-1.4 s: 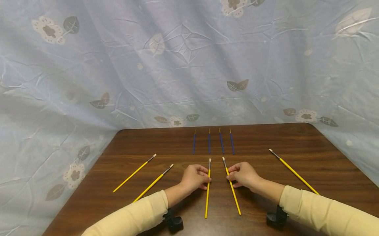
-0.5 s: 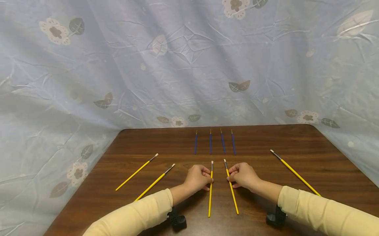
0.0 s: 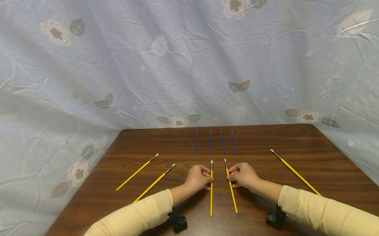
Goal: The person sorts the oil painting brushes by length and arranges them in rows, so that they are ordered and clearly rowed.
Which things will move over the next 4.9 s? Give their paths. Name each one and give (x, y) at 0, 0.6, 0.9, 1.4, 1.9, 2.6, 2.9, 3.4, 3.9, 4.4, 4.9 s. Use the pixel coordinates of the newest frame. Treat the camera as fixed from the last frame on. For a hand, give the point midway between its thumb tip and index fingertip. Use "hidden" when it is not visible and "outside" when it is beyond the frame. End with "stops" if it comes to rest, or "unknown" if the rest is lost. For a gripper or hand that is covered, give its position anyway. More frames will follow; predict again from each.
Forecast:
left hand: (212, 177) (212, 176) (212, 177) (212, 176) (211, 176) (203, 171) (192, 171) (172, 166) (161, 167) (158, 172) (160, 174)
right hand: (227, 176) (227, 175) (227, 175) (227, 175) (227, 175) (233, 169) (241, 165) (257, 161) (276, 157) (289, 158) (291, 161)

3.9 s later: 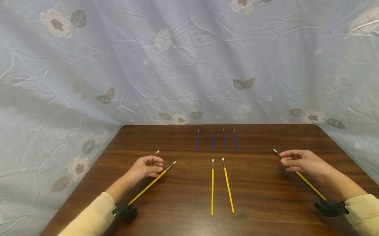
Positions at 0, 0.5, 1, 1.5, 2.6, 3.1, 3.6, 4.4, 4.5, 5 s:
thick yellow paintbrush: (152, 183) (152, 183) (152, 183) (152, 183) (153, 183) (153, 182) (152, 182) (159, 181) (160, 181) (166, 182)
thick yellow paintbrush: (300, 175) (300, 175) (300, 175) (300, 175) (300, 175) (302, 175) (302, 173) (301, 172) (299, 173) (289, 174)
left hand: (162, 165) (159, 169) (161, 171) (161, 174) (163, 176) (162, 175) (162, 175) (167, 171) (168, 171) (172, 171)
right hand: (280, 158) (293, 159) (295, 162) (293, 165) (289, 167) (290, 166) (291, 165) (291, 164) (289, 164) (279, 165)

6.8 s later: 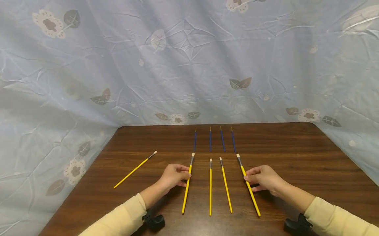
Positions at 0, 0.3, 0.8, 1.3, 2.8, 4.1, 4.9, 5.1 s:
left hand: (190, 173) (191, 173) (192, 175) (192, 175) (192, 175) (186, 171) (150, 157) (142, 155)

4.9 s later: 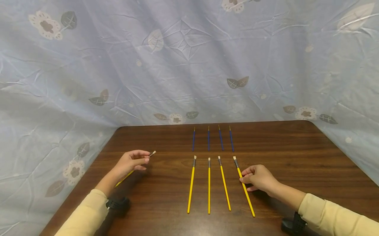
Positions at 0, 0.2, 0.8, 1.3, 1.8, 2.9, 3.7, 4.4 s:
thin yellow paintbrush: (134, 170) (134, 170) (134, 170) (134, 170) (134, 170) (137, 168) (155, 173) (168, 181)
left hand: (149, 157) (141, 155) (135, 162) (138, 166) (138, 166) (141, 165) (158, 169) (170, 175)

